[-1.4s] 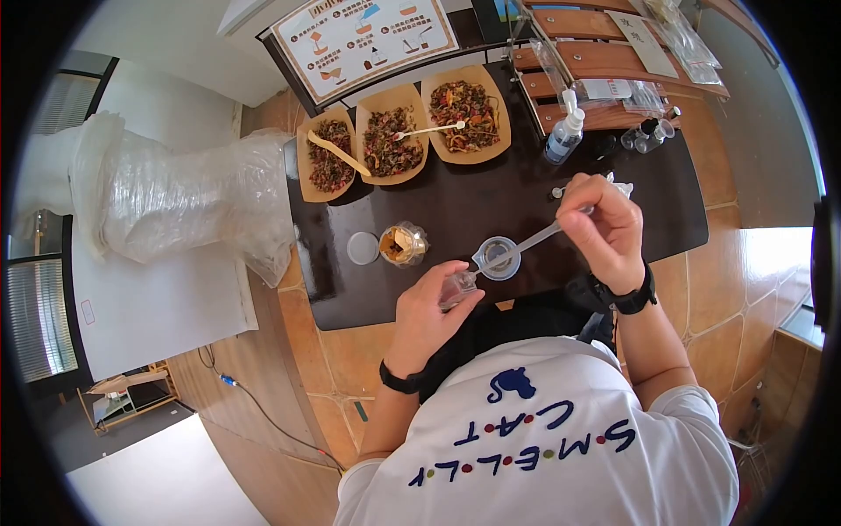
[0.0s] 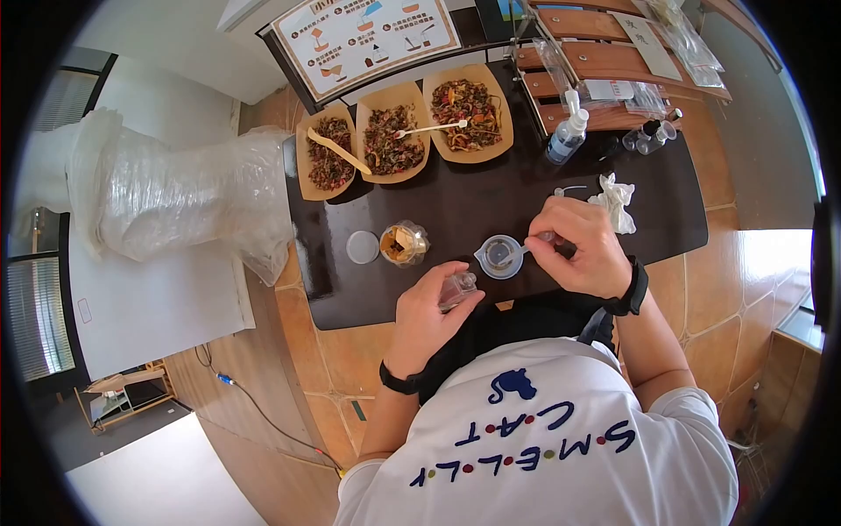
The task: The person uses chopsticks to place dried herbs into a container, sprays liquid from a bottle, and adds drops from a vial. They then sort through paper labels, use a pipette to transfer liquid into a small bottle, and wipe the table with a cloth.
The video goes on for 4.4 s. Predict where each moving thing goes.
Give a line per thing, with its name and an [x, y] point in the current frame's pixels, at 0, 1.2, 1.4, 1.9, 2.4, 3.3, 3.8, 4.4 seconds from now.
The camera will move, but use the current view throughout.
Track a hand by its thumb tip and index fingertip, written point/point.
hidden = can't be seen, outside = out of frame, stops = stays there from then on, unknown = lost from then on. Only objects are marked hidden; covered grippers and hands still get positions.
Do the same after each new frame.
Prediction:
clear plastic pipette: [526, 247] [544, 245] [546, 244] [545, 246] [543, 246] [534, 248] [522, 257] [514, 258]
right hand: [535, 241]/[543, 237] [570, 224]/[574, 222] [572, 221]/[575, 220] [571, 224]/[574, 222] [568, 226]/[571, 223] [554, 226]/[557, 223] [537, 243]/[542, 241] [530, 247]/[530, 240]

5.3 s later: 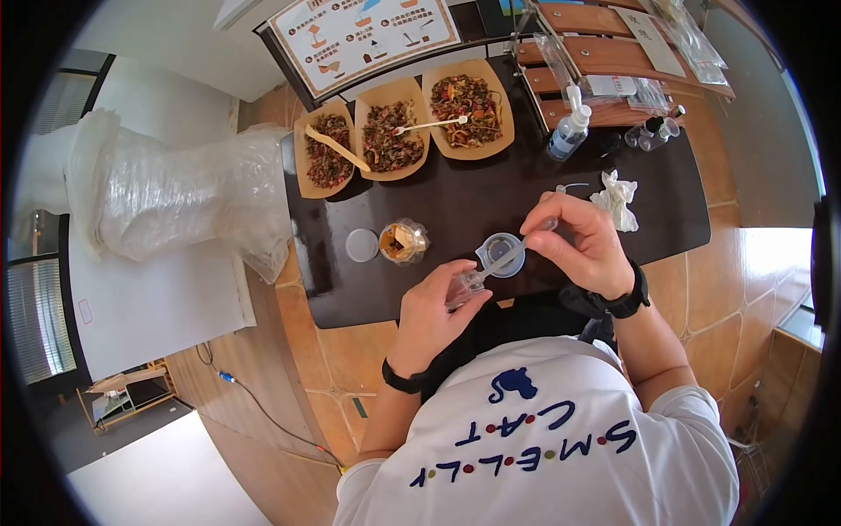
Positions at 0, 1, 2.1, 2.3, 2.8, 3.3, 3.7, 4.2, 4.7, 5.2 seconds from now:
clear plastic pipette: [510, 255] [519, 267] [517, 267] [518, 268] [512, 266] [507, 256] [506, 245] [528, 254] [537, 272] [617, 244]
small square glass perfume bottle: [463, 288] [465, 294] [467, 294] [467, 294] [466, 295] [461, 282] [462, 276] [465, 282] [472, 293] [461, 253]
right hand: [529, 241]/[529, 234] [535, 251]/[537, 248] [526, 250]/[534, 250] [529, 253]/[534, 249] [523, 253]/[529, 246] [520, 249]/[523, 242] [519, 243]/[522, 234] [544, 245]/[546, 238] [548, 259]/[552, 253] [648, 226]/[642, 218]

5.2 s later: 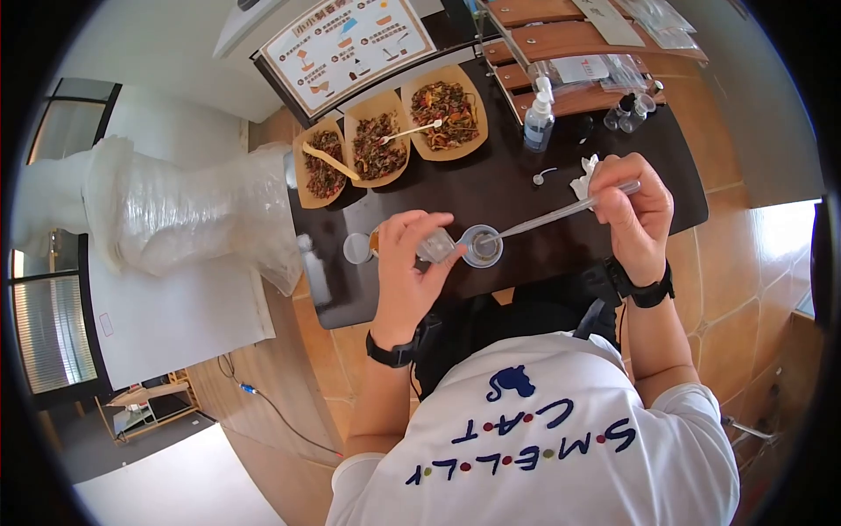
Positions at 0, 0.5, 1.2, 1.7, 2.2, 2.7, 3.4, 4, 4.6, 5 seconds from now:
clear plastic pipette: [559, 213] [610, 230] [580, 212] [440, 270] [435, 274] [466, 225] [475, 135] [442, 115] stops
small square glass perfume bottle: [435, 245] [438, 204] [446, 203] stops
small plastic measuring cup: [481, 246] [481, 246] [481, 246] [481, 246] [481, 246] [481, 246] [481, 246] [480, 245] [460, 255] [457, 255]
left hand: [457, 249]/[443, 220] [462, 209]/[445, 189] [427, 285]/[406, 239] [480, 277]/[491, 250] [479, 267]/[487, 254] [497, 271]/[484, 235] [490, 275]/[452, 227] [494, 269]/[465, 222] [475, 276]/[453, 241] [418, 284]/[400, 246]
right hand: [600, 194]/[597, 189] [646, 217]/[640, 210] [623, 247]/[623, 231] [505, 287]/[505, 269] [539, 251]/[533, 225] [523, 259]/[516, 243] [484, 172]/[495, 158] [555, 179]/[555, 168] [504, 222]/[503, 204] [573, 187]/[581, 170]

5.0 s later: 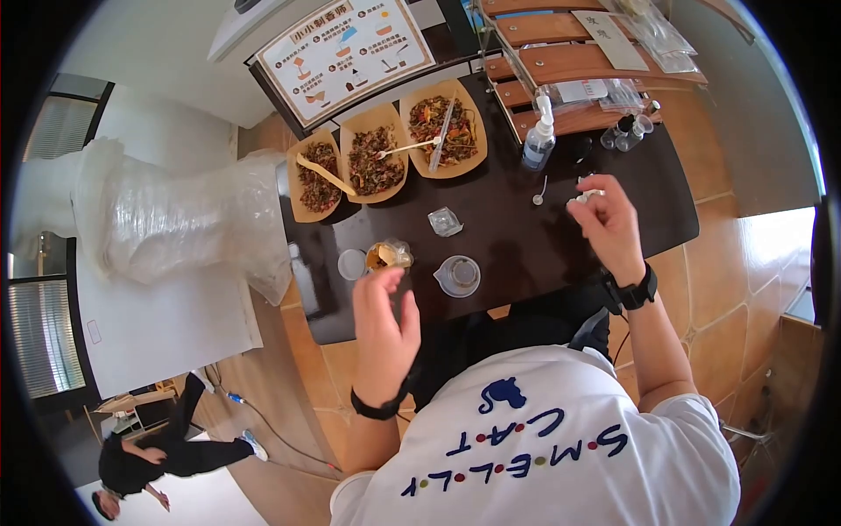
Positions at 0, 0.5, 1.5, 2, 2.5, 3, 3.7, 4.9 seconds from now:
small square glass perfume bottle: [444, 221] [444, 221] [434, 258] [444, 264] [472, 274] [472, 275] [478, 281] [587, 179]
silver spray nozzle with dip tube: [539, 199] [538, 196] [563, 221] [558, 222] [511, 255] [511, 250] [522, 258] hidden
left hand: [417, 303]/[400, 266] [451, 242]/[430, 202] [453, 269]/[437, 239] [460, 278]/[447, 243] [491, 286]/[480, 252] [491, 286]/[477, 255] [497, 288]/[488, 258] [450, 297]/[421, 258]
right hand: [572, 208]/[580, 191] [539, 209]/[544, 192] [581, 223]/[573, 210] [577, 222]/[567, 211] [523, 256]/[525, 244] [513, 258]/[525, 245] [517, 282]/[525, 254] [607, 170]/[606, 165]

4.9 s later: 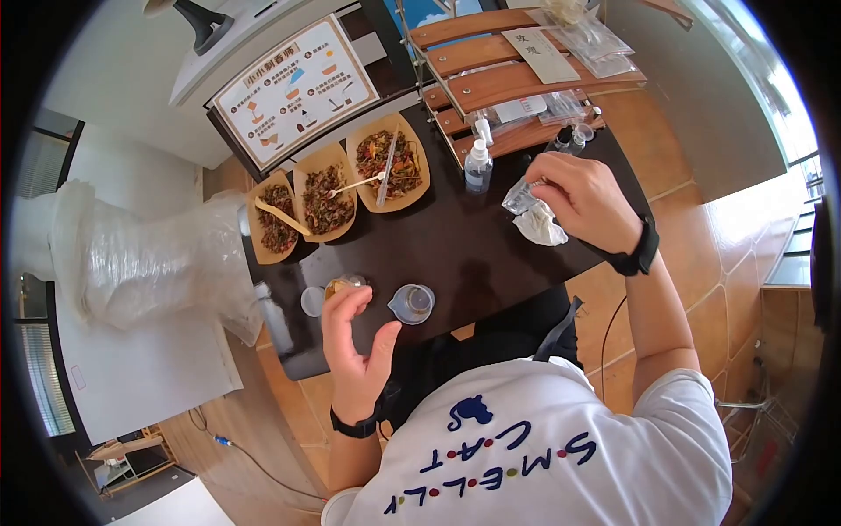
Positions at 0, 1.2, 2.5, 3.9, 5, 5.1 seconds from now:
small square glass perfume bottle: [520, 197] hidden [504, 172] stops
small white long-handled spoon: [357, 184] [357, 184] [349, 197] [333, 200] hidden hidden
left hand: [400, 325]/[369, 291] [335, 337]/[323, 328] [326, 332]/[325, 331] stops
right hand: [540, 186]/[539, 181] [454, 221]/[440, 200] [371, 196]/[377, 195] [342, 219]/[344, 209] [296, 238]/[314, 220] [296, 239]/[314, 221]

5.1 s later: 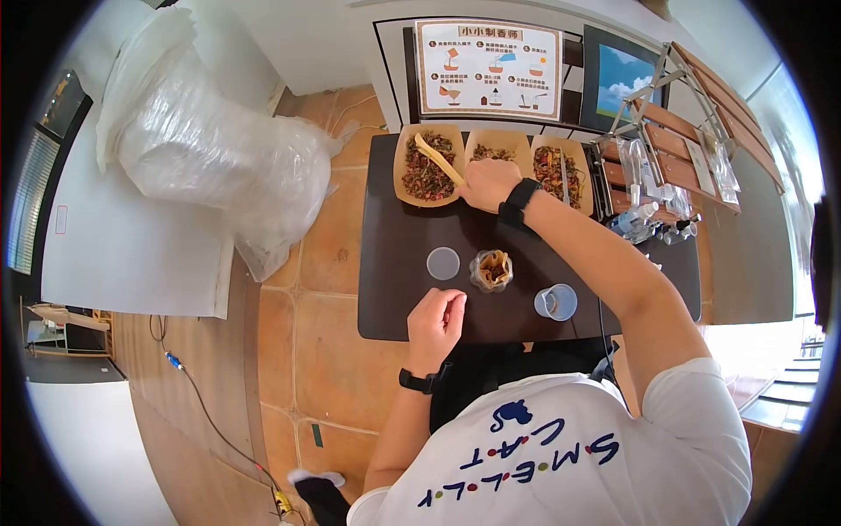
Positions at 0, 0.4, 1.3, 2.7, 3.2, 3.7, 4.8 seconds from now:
brown paper filter with herbs: [493, 270] [493, 270] [491, 269] [566, 276] [574, 256] [520, 212] [485, 165]
left hand: [462, 296]/[460, 298] [464, 297]/[460, 297] [500, 278]/[495, 254] [572, 273]/[588, 260] [596, 284]/[571, 235] [536, 231]/[539, 217] [501, 169]/[485, 150]
right hand: [456, 195]/[476, 189] [463, 189]/[484, 184] [596, 298]/[602, 287] [580, 296]/[585, 255] [598, 269]/[609, 244] [603, 281]/[609, 251] [590, 283]/[592, 273]

